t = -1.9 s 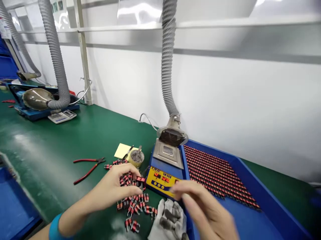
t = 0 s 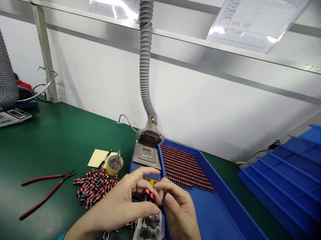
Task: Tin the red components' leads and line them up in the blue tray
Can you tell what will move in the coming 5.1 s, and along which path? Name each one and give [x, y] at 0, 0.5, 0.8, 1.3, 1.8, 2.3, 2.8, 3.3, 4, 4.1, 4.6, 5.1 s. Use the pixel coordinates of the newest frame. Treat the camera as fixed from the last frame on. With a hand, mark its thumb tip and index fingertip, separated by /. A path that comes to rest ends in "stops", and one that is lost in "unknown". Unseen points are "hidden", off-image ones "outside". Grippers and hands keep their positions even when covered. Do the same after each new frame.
pair of red and black components: [149, 195] [148, 193] [142, 187] [140, 186] [139, 186] hidden hidden hidden hidden hidden hidden hidden
left hand: [158, 210]/[159, 173] [153, 203]/[161, 181] [156, 187]/[157, 189] [154, 183]/[152, 195] [153, 184]/[151, 195] [153, 189]/[156, 198] [153, 190]/[157, 199] [152, 189]/[157, 198] [154, 192]/[158, 202] [153, 190]/[158, 201] [155, 194]/[159, 203] [154, 193]/[157, 205]
right hand: [166, 192]/[154, 189] [159, 185]/[155, 192] [157, 188]/[155, 192] [155, 188]/[156, 191] [156, 200]/[151, 197] [166, 195]/[161, 193] [157, 198]/[158, 192] [163, 194]/[160, 194] [171, 190]/[165, 214] [163, 195]/[161, 197] [165, 189]/[161, 212] [165, 187]/[162, 214]

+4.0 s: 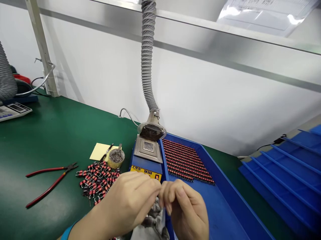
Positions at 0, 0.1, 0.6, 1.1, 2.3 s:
left hand: [156, 186]/[160, 196] [155, 184]/[160, 195] [157, 188]/[161, 197] [156, 187]/[159, 199] [156, 184]/[160, 188]
right hand: [174, 184]/[167, 208] [165, 189]/[163, 191] [168, 183]/[163, 206] [167, 181]/[164, 207] [181, 180]/[178, 188]

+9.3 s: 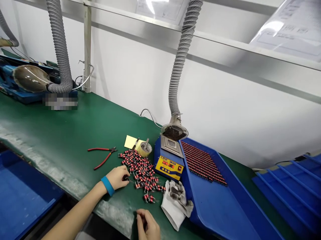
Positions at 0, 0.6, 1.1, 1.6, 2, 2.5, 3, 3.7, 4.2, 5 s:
pair of red and black components: [125, 177] [157, 149] [191, 152] [188, 157] [185, 163] [184, 157] [183, 156] [179, 154] stops
left hand: [131, 180]/[130, 177] [164, 155]/[170, 150] [183, 133]/[179, 138] [200, 163]/[192, 143] [195, 176]/[191, 149] [192, 162]/[187, 142] [191, 161]/[189, 146] [190, 154]/[189, 158] [191, 153]/[189, 159] [188, 151]/[187, 157]
right hand: [136, 211]/[135, 215] [163, 148]/[159, 145] [197, 153]/[194, 151] [199, 159]/[192, 149] [202, 153]/[195, 161] [190, 154]/[185, 158] [195, 155]/[188, 155] [189, 154]/[187, 157] [192, 153]/[190, 158] [191, 159]/[193, 155]

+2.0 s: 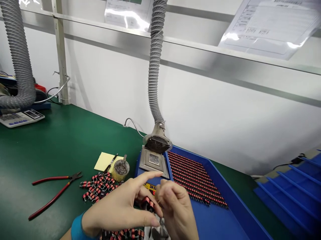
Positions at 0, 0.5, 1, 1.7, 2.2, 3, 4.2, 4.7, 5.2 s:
pair of red and black components: [149, 202] [147, 192] [146, 190] [140, 186] [139, 186] [137, 184] hidden hidden hidden
left hand: [160, 231]/[161, 174] [156, 202]/[154, 164] [154, 199]/[158, 170] [154, 187]/[152, 194] [155, 185]/[152, 196] [151, 182]/[150, 192] [151, 190]/[155, 201] stops
right hand: [169, 184]/[161, 199] [154, 186]/[149, 193] [161, 187]/[154, 187] [155, 186]/[151, 191] [156, 186]/[154, 193] [156, 195]/[154, 192] stops

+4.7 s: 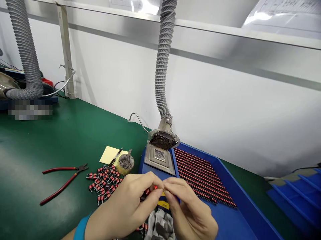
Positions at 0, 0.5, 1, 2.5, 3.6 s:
pair of red and black components: hidden hidden hidden [149, 175] [142, 178]
left hand: [158, 187]/[162, 200] [158, 186]/[161, 197] [158, 186]/[161, 199] [159, 181]/[161, 161] [125, 142]/[127, 144]
right hand: [166, 192]/[162, 190] [165, 192]/[163, 190] [165, 192]/[164, 190] [174, 181]/[172, 190] [145, 178]/[146, 174]

